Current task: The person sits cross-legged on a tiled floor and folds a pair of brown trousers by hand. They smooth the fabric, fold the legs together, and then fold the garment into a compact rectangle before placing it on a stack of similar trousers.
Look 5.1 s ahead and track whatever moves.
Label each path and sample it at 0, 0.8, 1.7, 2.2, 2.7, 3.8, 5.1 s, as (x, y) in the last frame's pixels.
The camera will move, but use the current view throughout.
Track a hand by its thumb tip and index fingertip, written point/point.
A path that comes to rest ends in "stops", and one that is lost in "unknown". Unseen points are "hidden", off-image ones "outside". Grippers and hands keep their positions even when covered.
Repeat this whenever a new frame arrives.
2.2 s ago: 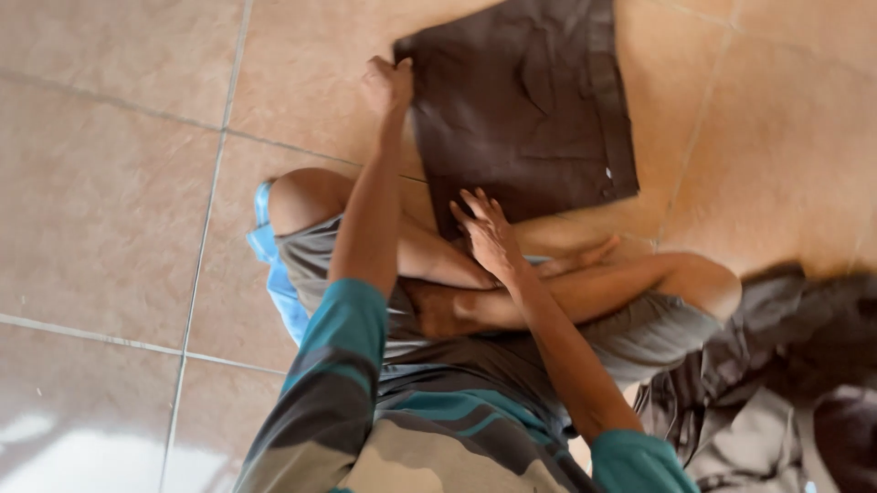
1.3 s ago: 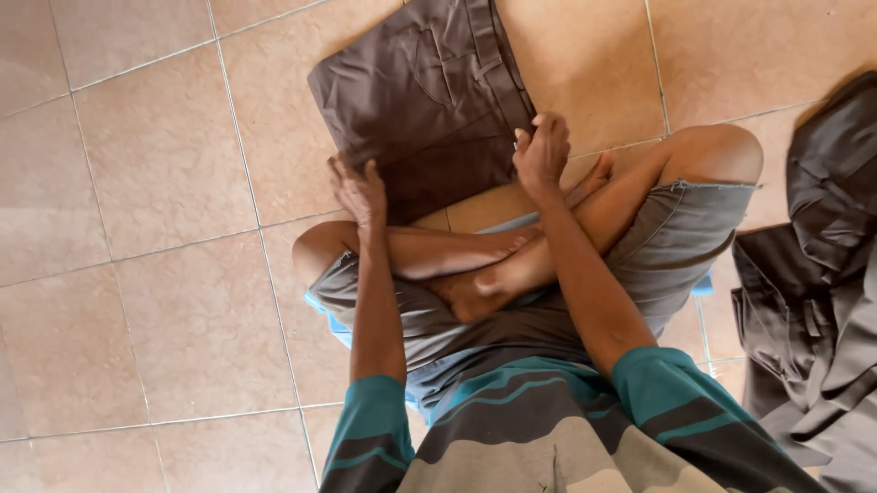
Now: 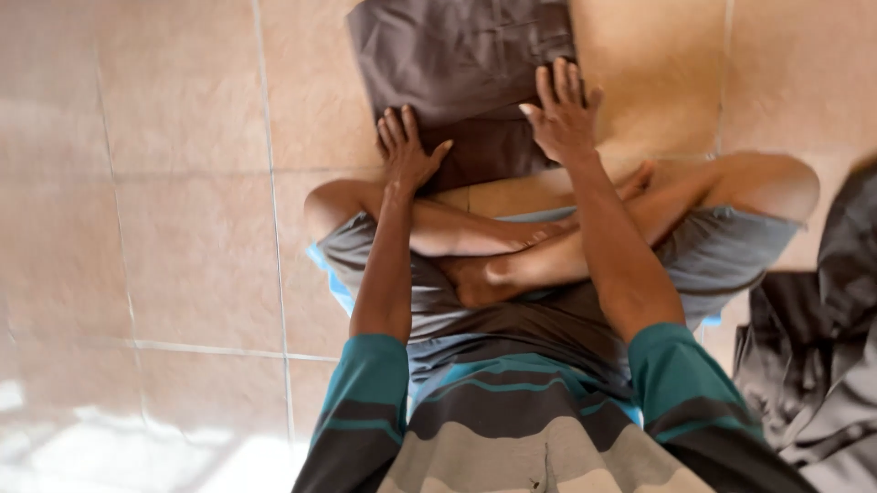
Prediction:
folded brown trousers: (466, 82) (479, 79) (454, 84) (246, 189) (181, 327) (234, 284) (234, 284)
left hand: (449, 142)/(403, 108) (412, 131)/(376, 138) (381, 136)/(369, 127) (188, 271)/(167, 273) (177, 395)/(183, 415) (269, 306)/(235, 339) outside
right hand: (525, 105)/(542, 68) (553, 81)/(598, 71) (521, 46)/(536, 49) (269, 120)/(276, 106) (178, 246)/(175, 237) (265, 203)/(257, 169) outside

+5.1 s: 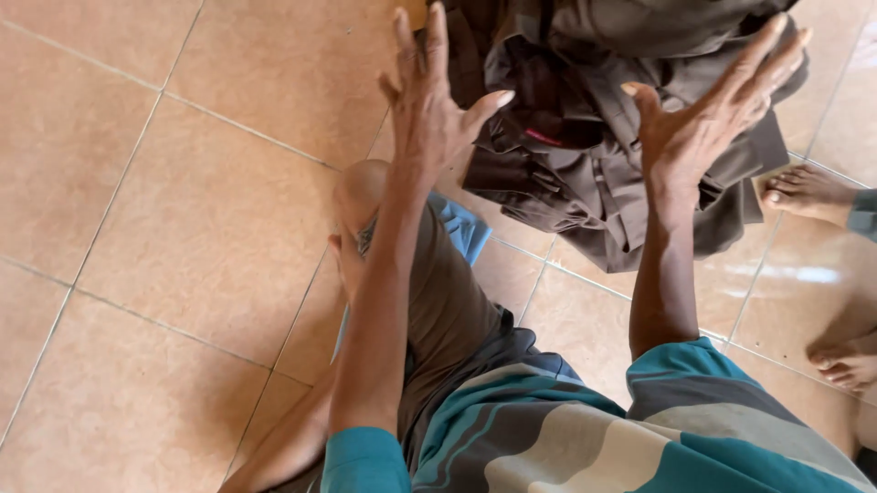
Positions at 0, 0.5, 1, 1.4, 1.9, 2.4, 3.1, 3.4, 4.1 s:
brown trousers with red waistband label: (623, 62) (623, 62) (608, 86) (582, 57) (449, 83) (226, 254) (256, 253) (248, 315) (234, 333)
left hand: (510, 91)/(432, 11) (637, 107)/(611, 18) (543, 131)/(553, 107) (430, 85)/(433, 69) (117, 230)/(79, 232) (176, 430)/(155, 441) (224, 368)/(226, 371) (161, 409)/(163, 398) (302, 377)/(249, 397)
right hand: (617, 92)/(772, 27) (615, 124)/(670, 94) (560, 173)/(571, 175) (516, 124)/(528, 121) (327, 130)/(331, 103) (231, 358)/(243, 324) (295, 303)/(279, 290) (274, 403)/(270, 393) (296, 342)/(268, 296)

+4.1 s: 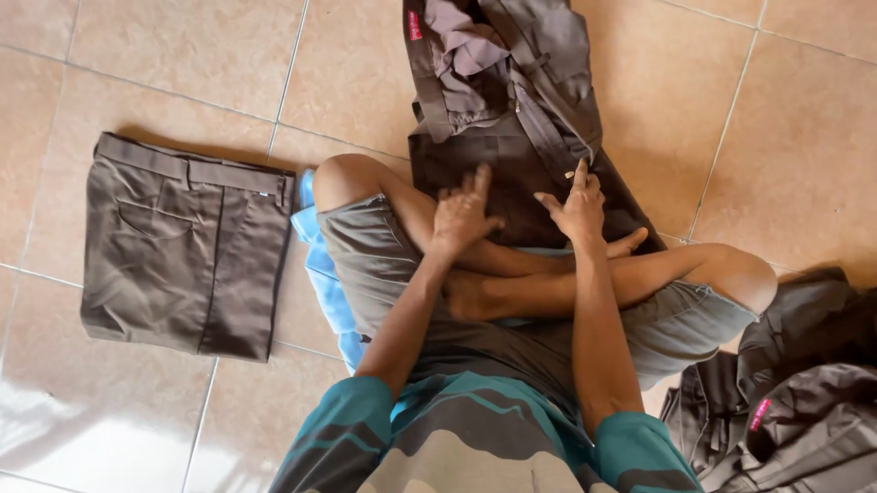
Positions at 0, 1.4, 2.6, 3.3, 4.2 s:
brown trousers with red waistband label: (514, 123) (514, 128) (552, 147) (573, 160) (584, 136)
left hand: (506, 211)/(480, 160) (455, 162)/(446, 130) (592, 116)/(576, 85) (497, 168)/(476, 168) (593, 188)/(600, 158)
right hand: (538, 198)/(584, 164) (547, 192)/(567, 204) (607, 168)/(604, 177) (637, 157)/(658, 142) (585, 184)/(584, 166)

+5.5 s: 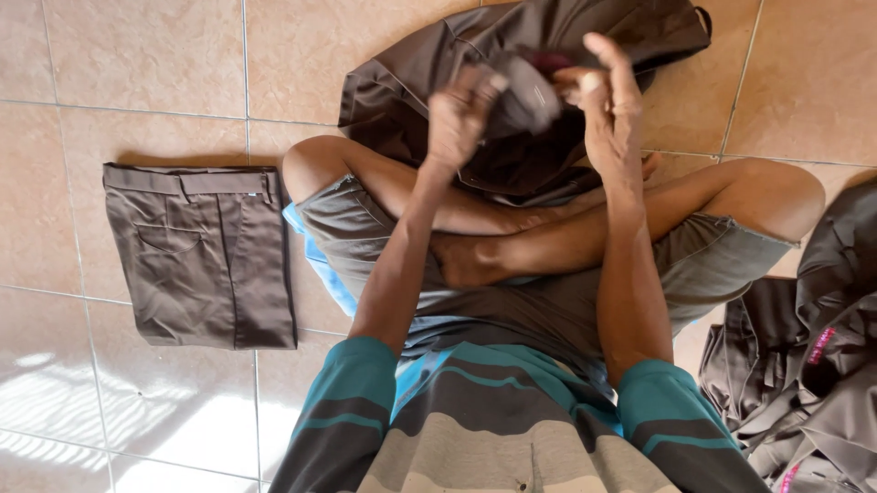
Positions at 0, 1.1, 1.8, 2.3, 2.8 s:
brown trousers with red waistband label: (514, 89) (496, 88) (517, 81) (486, 61) (441, 69)
left hand: (498, 86)/(496, 70) (493, 32)/(481, 26) (566, 82)/(576, 70) (414, 19)/(405, 12) (275, 72)/(283, 85)
right hand: (584, 79)/(580, 52) (581, 98)/(590, 123) (582, 109)/(583, 93) (489, 162)/(513, 130) (591, 91)/(591, 95)

